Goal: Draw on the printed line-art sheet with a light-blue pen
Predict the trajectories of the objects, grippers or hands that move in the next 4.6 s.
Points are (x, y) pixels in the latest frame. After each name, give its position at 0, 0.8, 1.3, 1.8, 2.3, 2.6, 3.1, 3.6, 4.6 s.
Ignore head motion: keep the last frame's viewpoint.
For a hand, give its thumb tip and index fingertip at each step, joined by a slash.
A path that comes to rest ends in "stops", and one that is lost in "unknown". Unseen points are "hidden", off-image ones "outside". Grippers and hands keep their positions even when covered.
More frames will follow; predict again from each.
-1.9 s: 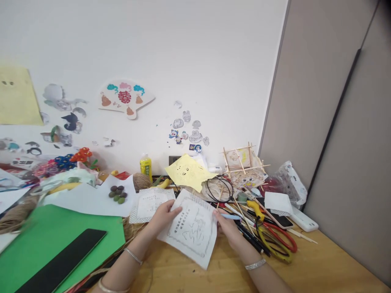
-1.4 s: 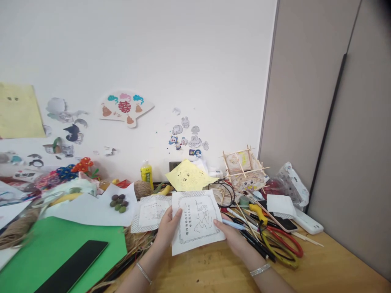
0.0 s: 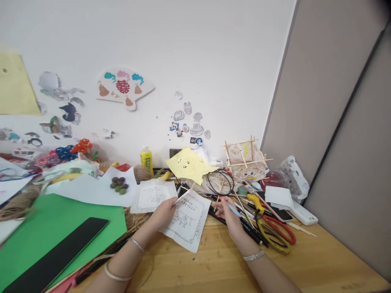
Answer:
light-blue pen: (233, 209) (220, 218) (222, 218) (217, 219) stops
left hand: (178, 207)/(182, 208) (193, 226)/(190, 214) (197, 243)/(189, 231) (198, 234)/(186, 226) stops
right hand: (220, 197)/(220, 199) (205, 215)/(207, 219) (204, 218)/(205, 219) (202, 223)/(209, 231) (201, 226)/(207, 236) (201, 226)/(207, 236) (202, 226)/(209, 234) (204, 227)/(211, 234) (201, 228)/(208, 237)

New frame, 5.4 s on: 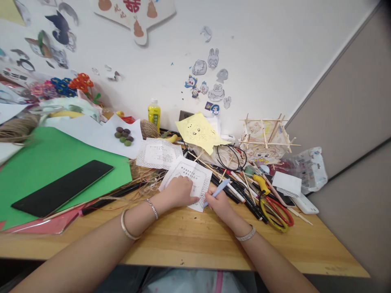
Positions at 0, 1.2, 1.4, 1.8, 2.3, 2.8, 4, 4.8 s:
light-blue pen: (218, 190) (218, 191) (219, 191) (217, 191) (219, 193) (218, 192) (216, 195) (227, 188)
right hand: (207, 196)/(210, 202) (204, 195)/(210, 204) (204, 195)/(210, 204) (205, 197)/(209, 204) (203, 195)/(208, 205) (203, 195)/(208, 205) (201, 196)/(206, 205) (212, 187)/(216, 197)

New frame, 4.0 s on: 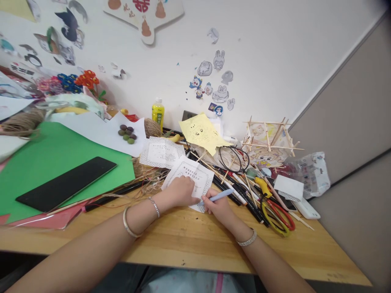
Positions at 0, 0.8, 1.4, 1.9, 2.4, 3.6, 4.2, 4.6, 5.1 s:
light-blue pen: (218, 196) (229, 190) (222, 191) (222, 191) (222, 191) (225, 191) (222, 192) (219, 196) (219, 195)
right hand: (203, 197)/(207, 206) (214, 187)/(217, 198) (208, 191)/(213, 199) (209, 191)/(213, 199) (210, 190)/(214, 199) (213, 191)/(216, 198) (208, 195)/(213, 203) stops

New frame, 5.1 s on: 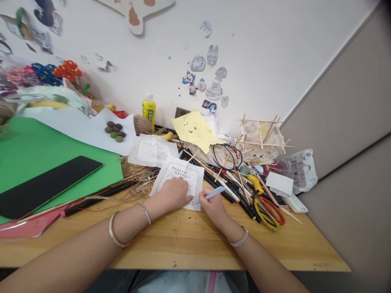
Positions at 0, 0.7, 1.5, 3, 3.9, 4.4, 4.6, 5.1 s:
left hand: (192, 196)/(183, 189) (192, 197)/(184, 189) (194, 198)/(183, 189) (194, 200)/(183, 189) (195, 203)/(183, 190) (195, 204)/(183, 189) stops

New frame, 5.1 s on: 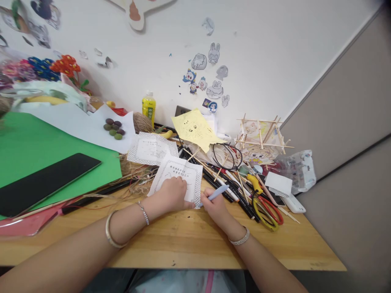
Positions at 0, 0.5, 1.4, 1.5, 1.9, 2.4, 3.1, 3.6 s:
printed line-art sheet: (177, 182) (176, 183) (176, 182) (176, 182) (177, 182) (177, 182) (174, 181) (177, 173)
light-blue pen: (216, 194) (214, 194) (213, 196) (213, 196) (215, 193) (226, 187) (232, 185) (221, 186)
left hand: (195, 206)/(182, 188) (195, 208)/(182, 188) (196, 206)/(183, 188) (196, 206)/(183, 188) (195, 207)/(182, 188) (193, 196)/(181, 187) (166, 160)/(164, 161) (179, 148)/(177, 149)
right hand: (202, 196)/(210, 202) (202, 197)/(208, 203) (201, 197)/(207, 204) (201, 197)/(208, 203) (203, 196)/(210, 202) (214, 184)/(219, 193) (227, 171)/(220, 172) (213, 177)/(211, 173)

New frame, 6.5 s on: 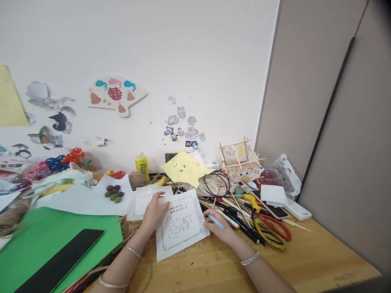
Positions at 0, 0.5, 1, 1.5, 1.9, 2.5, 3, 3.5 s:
printed line-art sheet: (181, 224) (181, 229) (184, 235) stops
light-blue pen: (215, 221) (226, 218) (224, 229) (223, 234) (221, 233) stops
left hand: (167, 201)/(164, 193) (193, 243)/(193, 230) (198, 256)/(198, 238) (199, 252)/(199, 238) (199, 252)/(199, 239) (199, 252)/(199, 238) (201, 250)/(201, 237) (202, 251)/(201, 237)
right hand: (204, 224)/(203, 219) (210, 209)/(206, 216) (203, 237)/(209, 241) (205, 240)/(214, 250) (205, 241)/(215, 250) (208, 240)/(216, 249) stops

